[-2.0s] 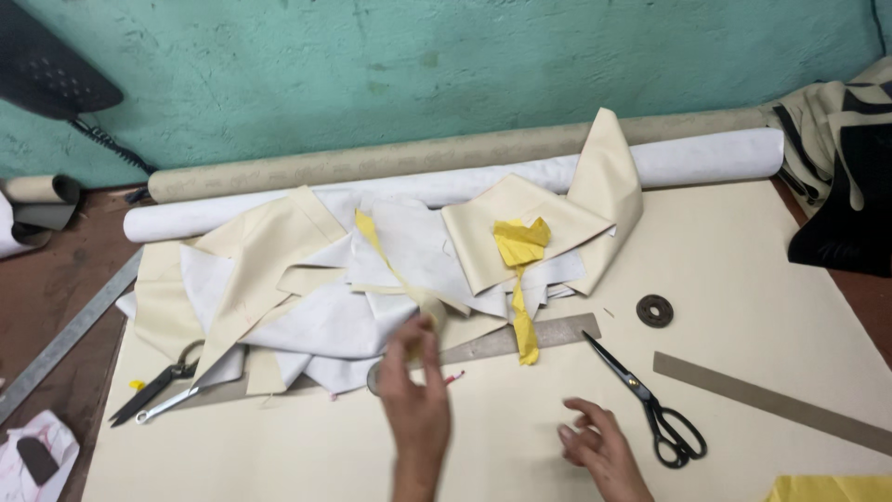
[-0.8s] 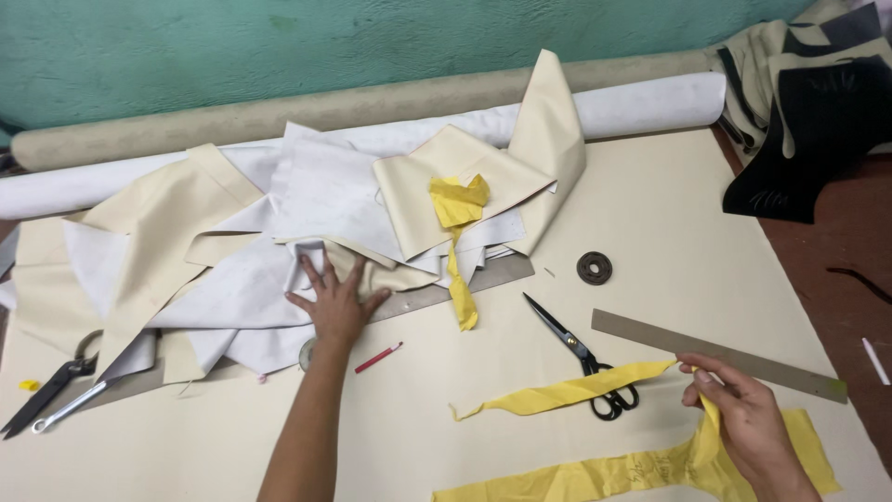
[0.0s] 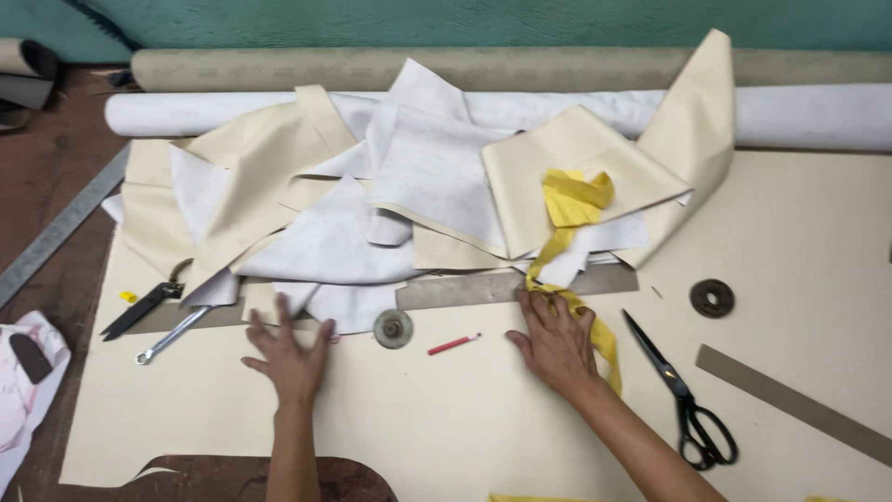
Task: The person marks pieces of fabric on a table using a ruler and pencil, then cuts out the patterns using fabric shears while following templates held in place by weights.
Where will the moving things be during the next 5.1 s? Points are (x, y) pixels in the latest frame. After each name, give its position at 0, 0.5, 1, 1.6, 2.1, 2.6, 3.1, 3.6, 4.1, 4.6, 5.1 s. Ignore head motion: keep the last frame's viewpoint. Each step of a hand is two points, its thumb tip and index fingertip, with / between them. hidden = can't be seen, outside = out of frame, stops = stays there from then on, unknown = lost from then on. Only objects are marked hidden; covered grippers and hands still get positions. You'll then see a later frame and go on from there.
narrow yellow paper strip: (592, 323) (596, 288) (551, 129) (561, 260) (485, 297) stops
white paper pattern sheet: hidden hidden hidden hidden hidden (409, 221) (463, 343) (543, 448) outside outside outside
pile of cream and white fabric scraps: (411, 202) (393, 189) (394, 185) (392, 192) (394, 188) (398, 185) (406, 205) stops
crumpled yellow paper piece with tail: (576, 201) (558, 207) (558, 193) (574, 230) stops
left hand: (332, 325)/(281, 298) (302, 263)/(287, 247) (336, 306)/(318, 288) (377, 179)/(371, 171) (380, 181)/(371, 171) (377, 176)/(368, 170) (400, 289)/(388, 252) (477, 455)/(476, 442) outside/(454, 475) (362, 480)/(350, 430) (329, 481)/(302, 414)
right hand: (514, 334)/(525, 290) (497, 283)/(515, 255) (447, 170)/(479, 123) (467, 271)/(477, 232) (417, 256)/(413, 237) (431, 227)/(421, 218) (508, 321)/(511, 304) (641, 430)/(633, 418) (701, 462)/(680, 452) outside (709, 493)/(700, 466)

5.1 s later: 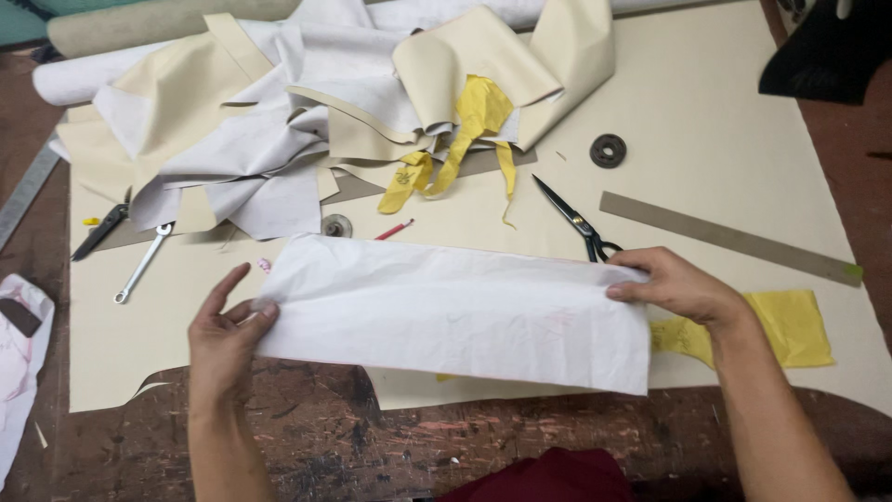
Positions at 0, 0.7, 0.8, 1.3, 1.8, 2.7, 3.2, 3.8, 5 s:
white paper pattern sheet: (453, 312) (486, 285) (513, 287) (536, 273) (489, 187) (484, 315) (325, 92) (356, 110) (356, 110)
long yellow paper template with wide end: (669, 337) (669, 337) (669, 337) (669, 337) (669, 337) (669, 337) (669, 337) (649, 369) (662, 381)
short metal ruler with yellow-green tip: (730, 238) (730, 238) (730, 238) (730, 238) (730, 238) (730, 238) (730, 238) (730, 238) (761, 225)
left hand: (275, 310)/(246, 265) (376, 295)/(322, 259) (459, 316)/(400, 242) (464, 296)/(451, 224) (401, 267)/(360, 218) (448, 287)/(448, 264) (307, 101)/(272, 102) (487, 353)/(481, 326) (591, 395)/(528, 378)
right hand: (602, 294)/(601, 282) (588, 268)/(580, 266) (577, 284)/(566, 283) (579, 197)/(602, 121) (497, 268)/(494, 254) (530, 291)/(532, 269) (549, 308)/(548, 302) (577, 418)/(578, 405) (731, 254)/(730, 220)

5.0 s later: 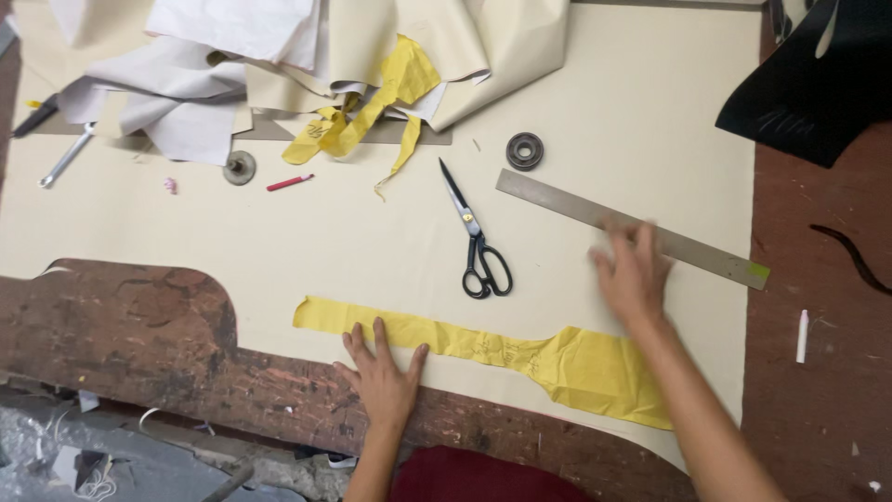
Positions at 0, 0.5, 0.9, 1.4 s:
long yellow paper template with wide end: (495, 350) (498, 340) (521, 350) (518, 339)
left hand: (425, 346)/(375, 319) (403, 337)/(349, 315) (363, 323)/(313, 309) (353, 292)/(314, 276)
right hand: (593, 251)/(604, 216) (567, 374)/(572, 326) (585, 385)/(594, 339) (550, 279)/(557, 251)

